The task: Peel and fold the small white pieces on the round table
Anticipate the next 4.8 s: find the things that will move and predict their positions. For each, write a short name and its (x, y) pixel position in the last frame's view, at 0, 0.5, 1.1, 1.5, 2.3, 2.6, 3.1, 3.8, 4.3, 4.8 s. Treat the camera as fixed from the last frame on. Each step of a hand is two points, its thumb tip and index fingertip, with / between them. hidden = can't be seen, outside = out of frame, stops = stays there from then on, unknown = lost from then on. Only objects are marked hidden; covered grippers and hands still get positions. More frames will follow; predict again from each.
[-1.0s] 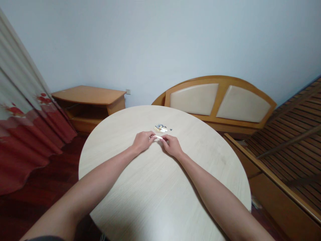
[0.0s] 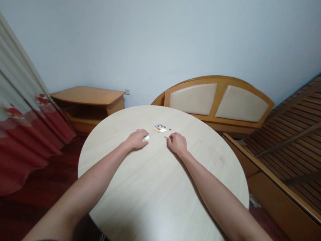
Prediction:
thin pale yellow strip: (167, 137) (166, 137) (161, 137) (157, 137) (168, 138) (170, 135) (171, 135) hidden hidden hidden
left hand: (147, 142)/(148, 136) (148, 138)/(149, 137) (148, 138)/(149, 138) (150, 138)/(150, 135) (152, 139)/(151, 141) (152, 139)/(151, 141) (151, 138)/(150, 140) (156, 139)/(155, 143) (157, 138)/(157, 139) (157, 139)/(158, 138)
right hand: (169, 137)/(170, 140) (167, 139)/(167, 137) (161, 141)/(159, 134) (161, 141)/(158, 136) (172, 139)/(170, 138) (174, 136)/(172, 137) (174, 136)/(173, 134) (161, 139)/(159, 137) (159, 141)/(158, 142) (160, 141)/(158, 141)

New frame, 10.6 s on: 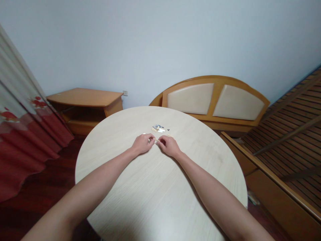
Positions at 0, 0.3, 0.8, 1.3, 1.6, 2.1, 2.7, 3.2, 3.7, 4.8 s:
left hand: (154, 140)/(155, 140) (154, 140)/(155, 141) (155, 140)/(155, 142) (154, 140)/(155, 141) (154, 140)/(155, 141) (154, 140)/(155, 140) (154, 139)/(155, 140) (154, 140)/(155, 141) (155, 140)/(156, 141) (151, 142)/(150, 134)
right hand: (158, 142)/(159, 144) (157, 143)/(158, 144) (157, 142)/(158, 144) (157, 142)/(158, 144) (157, 143)/(158, 145) (157, 143)/(158, 145) (158, 141)/(158, 144) (159, 140)/(157, 144) (157, 142)/(156, 143) (165, 137)/(166, 130)

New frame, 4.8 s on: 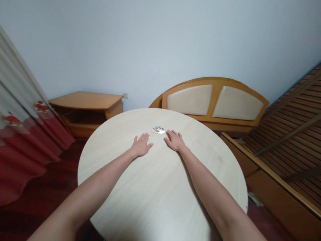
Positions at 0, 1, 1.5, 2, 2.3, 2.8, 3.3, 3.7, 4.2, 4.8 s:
small dark gray piece: hidden (180, 137) (181, 138) (161, 139) (159, 140) (156, 141) stops
left hand: (152, 143)/(151, 136) (153, 144)/(151, 136) (147, 141)/(147, 137) (148, 138)/(149, 137) (154, 142)/(154, 138) (156, 142)/(157, 142) stops
right hand: (165, 138)/(166, 131) (182, 140)/(180, 137) (183, 141)/(180, 138) (162, 142)/(158, 141) (160, 140)/(158, 140) (158, 142)/(157, 140) (158, 140)/(156, 140) (158, 142)/(155, 143) (157, 142)/(156, 146) (157, 141)/(156, 146)

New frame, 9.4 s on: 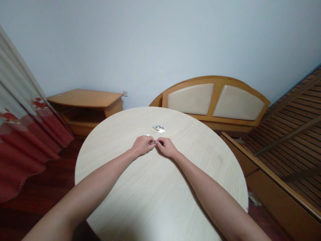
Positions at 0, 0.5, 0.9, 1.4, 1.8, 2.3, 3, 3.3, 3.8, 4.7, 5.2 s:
small white piece: (148, 135) (148, 135) (148, 135) (148, 135) (148, 135) (148, 135) (149, 136) (150, 137) (154, 140) stops
small dark gray piece: (154, 143) (155, 142) (155, 142) (154, 142) (148, 145) (145, 147) (147, 146) (147, 146) hidden hidden hidden
left hand: (154, 144)/(155, 144) (155, 143)/(155, 143) (156, 144)/(156, 142) (157, 144)/(156, 142) (147, 147)/(147, 147) (144, 151)/(144, 149) (145, 138)/(146, 142) (147, 137)/(147, 141) (157, 143)/(156, 142) (153, 140)/(152, 145) (152, 139)/(152, 144)
right hand: (156, 142)/(155, 146) (156, 143)/(155, 145) (157, 143)/(155, 144) (156, 144)/(155, 144) (156, 144)/(154, 145) (156, 144)/(155, 145) (160, 140)/(158, 137) (159, 141)/(158, 141) (156, 142)/(153, 142) stops

